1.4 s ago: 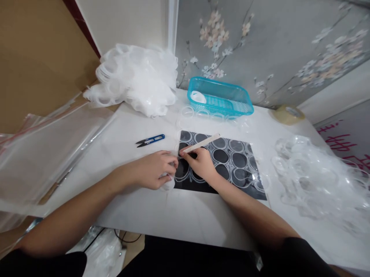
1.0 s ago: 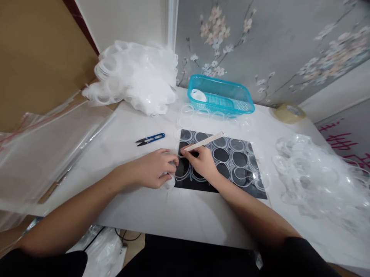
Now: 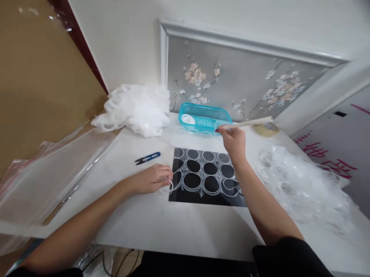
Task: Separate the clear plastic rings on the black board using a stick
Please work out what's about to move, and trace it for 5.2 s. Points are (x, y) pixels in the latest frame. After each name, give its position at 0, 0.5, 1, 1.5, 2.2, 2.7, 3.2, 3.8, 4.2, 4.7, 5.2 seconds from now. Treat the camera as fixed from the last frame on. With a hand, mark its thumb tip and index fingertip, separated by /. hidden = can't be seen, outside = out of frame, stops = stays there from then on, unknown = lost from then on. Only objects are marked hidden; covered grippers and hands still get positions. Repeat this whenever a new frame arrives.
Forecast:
white stick tool: (247, 123) (258, 142) (285, 138) (273, 152) (291, 189) (344, 169) (332, 168) (313, 184) (349, 165) (307, 154) (329, 148)
clear plastic sheet of rings: (203, 161) (214, 176) stops
bunch of clear plastic rings: (166, 187) (221, 166) (245, 158) (229, 159) (238, 175) (261, 174) (273, 165) (251, 160) (268, 165) (258, 166) (255, 163)
left hand: (173, 181)/(170, 186) (215, 155)/(222, 159) (242, 149)/(249, 140) (221, 142)/(233, 137) (260, 157)/(257, 158) (247, 200)/(257, 118) (247, 156)/(246, 153) (256, 171)/(249, 173) (263, 181)/(255, 184) (256, 170)/(252, 174) (241, 175)/(238, 179)
right hand: (219, 127)/(216, 131) (242, 151)/(234, 154) (270, 150)/(256, 154) (258, 173)/(248, 176) (252, 225)/(244, 224) (364, 210)/(360, 217) (325, 223)/(311, 208) (269, 223)/(258, 216) (335, 211)/(327, 205) (273, 163)/(264, 158) (294, 149)/(292, 154)

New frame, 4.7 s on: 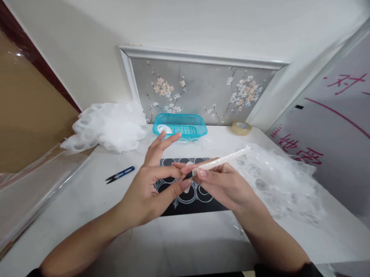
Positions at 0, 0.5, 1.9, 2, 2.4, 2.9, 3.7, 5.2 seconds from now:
white stick tool: (221, 161) (235, 152) (243, 192) (243, 192) (230, 190) (225, 170) (234, 169) (310, 134)
clear plastic sheet of rings: (186, 191) (186, 191) (186, 191) (186, 191) (186, 191) (186, 191) (186, 191) (179, 134)
bunch of clear plastic rings: (188, 177) (195, 173) (185, 182) (185, 183) (181, 176) (157, 127) (163, 128) (164, 131)
left hand: (190, 180)/(190, 185) (191, 186)/(190, 190) (171, 198)/(189, 170) (171, 197)/(188, 168) (182, 168)/(188, 155) (165, 131)/(157, 120) (163, 127)/(162, 125) (126, 128)/(125, 137)
right hand: (197, 173)/(187, 169) (214, 157)/(210, 162) (202, 236)/(183, 220) (202, 238)/(183, 221) (188, 229)/(170, 213) (194, 169)/(188, 167) (210, 166)/(205, 167) (256, 134)/(250, 130)

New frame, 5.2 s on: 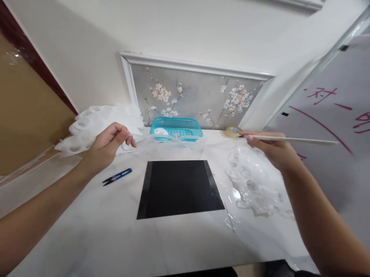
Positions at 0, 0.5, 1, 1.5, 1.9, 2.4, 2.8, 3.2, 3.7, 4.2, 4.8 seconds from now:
white stick tool: (289, 139) (255, 201) (171, 168) (168, 171) (160, 198) (186, 174) (185, 175) (171, 191) (207, 167) (201, 174) (193, 195)
clear plastic sheet of rings: (179, 138) (183, 182) (180, 187) (177, 188) (178, 187) (177, 186) (179, 187) (181, 187) (179, 186) (181, 183) (182, 184)
bunch of clear plastic rings: hidden hidden (150, 177) (151, 178) (152, 178) (163, 175) (165, 176) (166, 175) (184, 174) stops
left hand: (128, 131)/(126, 139) (134, 232)/(133, 238) (148, 182)/(145, 183) (145, 184)/(145, 185) (144, 192)/(151, 189) (158, 203)/(163, 188) (162, 208)/(166, 190) (163, 216)/(166, 190) (164, 211)/(168, 192) (182, 211)/(181, 189) (184, 220)/(182, 189)
right hand: (246, 138)/(240, 135) (234, 206)/(230, 207) (154, 179)/(154, 179) (152, 181)/(152, 182) (154, 182)/(150, 185) (169, 178)/(169, 181) (168, 179)/(168, 181) (169, 178)/(165, 179) (190, 170)/(190, 173) (185, 179)/(183, 179) (183, 184)/(180, 184)

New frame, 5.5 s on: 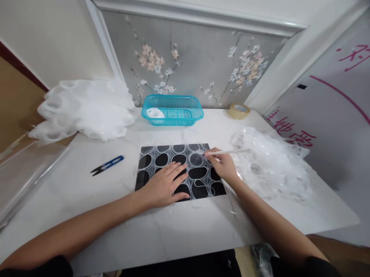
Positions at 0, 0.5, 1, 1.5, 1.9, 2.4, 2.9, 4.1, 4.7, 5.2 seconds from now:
white stick tool: (228, 152) (216, 158) (252, 130) (230, 158) (235, 159) (234, 158) (233, 158) (262, 125) (217, 158) (216, 160)
bunch of clear plastic rings: (197, 159) (196, 158) (235, 129) (210, 157) (211, 157) (261, 113) (213, 156) (249, 126) (198, 159) (197, 159)
left hand: (189, 198)/(187, 175) (202, 193)/(195, 172) (201, 198)/(195, 173) (216, 189)/(210, 169) (213, 190)/(208, 170) (214, 193)/(209, 171) (213, 191)/(209, 169) (213, 195)/(210, 170) (204, 207)/(198, 178) (202, 207)/(199, 178)
right hand: (208, 154)/(205, 156) (199, 162)/(197, 163) (233, 131)/(225, 131) (215, 159)/(212, 161) (216, 160)/(213, 161) (254, 122)/(253, 122) (215, 160)/(210, 161) (248, 126)/(244, 127) (198, 162)/(194, 164) (198, 164)/(195, 165)

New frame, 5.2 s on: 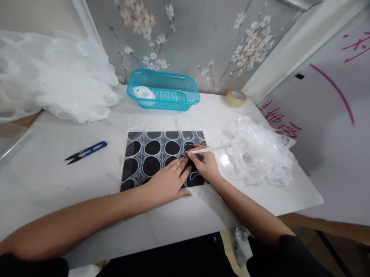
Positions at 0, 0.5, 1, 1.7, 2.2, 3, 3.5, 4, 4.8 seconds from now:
white stick tool: (209, 149) (242, 112) (187, 146) (188, 149) (187, 149) (170, 167) (177, 137) (168, 150) (161, 165)
bunch of clear plastic rings: (190, 148) (229, 109) (170, 149) (169, 150) (169, 150) (169, 150) (150, 149) (148, 153) (151, 152)
left hand: (192, 195)/(190, 167) (191, 199)/(190, 170) (173, 191)/(168, 167) (172, 190)/(166, 166) (172, 189)/(166, 167) (172, 190)/(167, 167) (158, 192)/(151, 166) (152, 195)/(150, 169) (153, 194)/(150, 169)
right hand: (190, 153)/(187, 154) (224, 114)/(218, 115) (170, 152)/(167, 154) (168, 154)/(165, 156) (168, 155)/(165, 157) (167, 159)/(164, 157) (156, 144)/(153, 149) (147, 156)/(145, 159) (147, 163)/(143, 163)

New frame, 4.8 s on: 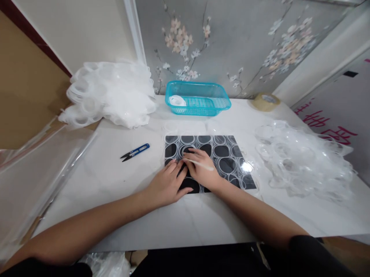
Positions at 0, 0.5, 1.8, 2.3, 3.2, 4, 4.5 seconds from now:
white stick tool: (198, 163) (255, 110) (194, 143) (190, 146) (186, 152) (253, 133) outside
clear plastic sheet of rings: (205, 162) (203, 164) (206, 165) (206, 165) (208, 166) (208, 170) (208, 170)
bunch of clear plastic rings: (188, 151) (223, 115) (168, 150) (166, 151) (170, 151) (217, 142) (338, 138)
left hand: (193, 190)/(187, 167) (188, 187)/(185, 167) (162, 155)/(154, 149) (162, 156)/(157, 150) (162, 157)/(159, 150) (161, 153)/(157, 144) (269, 129)/(283, 117)
right hand: (186, 161)/(181, 161) (230, 116)/(225, 118) (170, 148)/(168, 150) (167, 152)/(165, 156) (164, 155)/(159, 157) (230, 127)/(228, 127) (357, 97)/(352, 110)

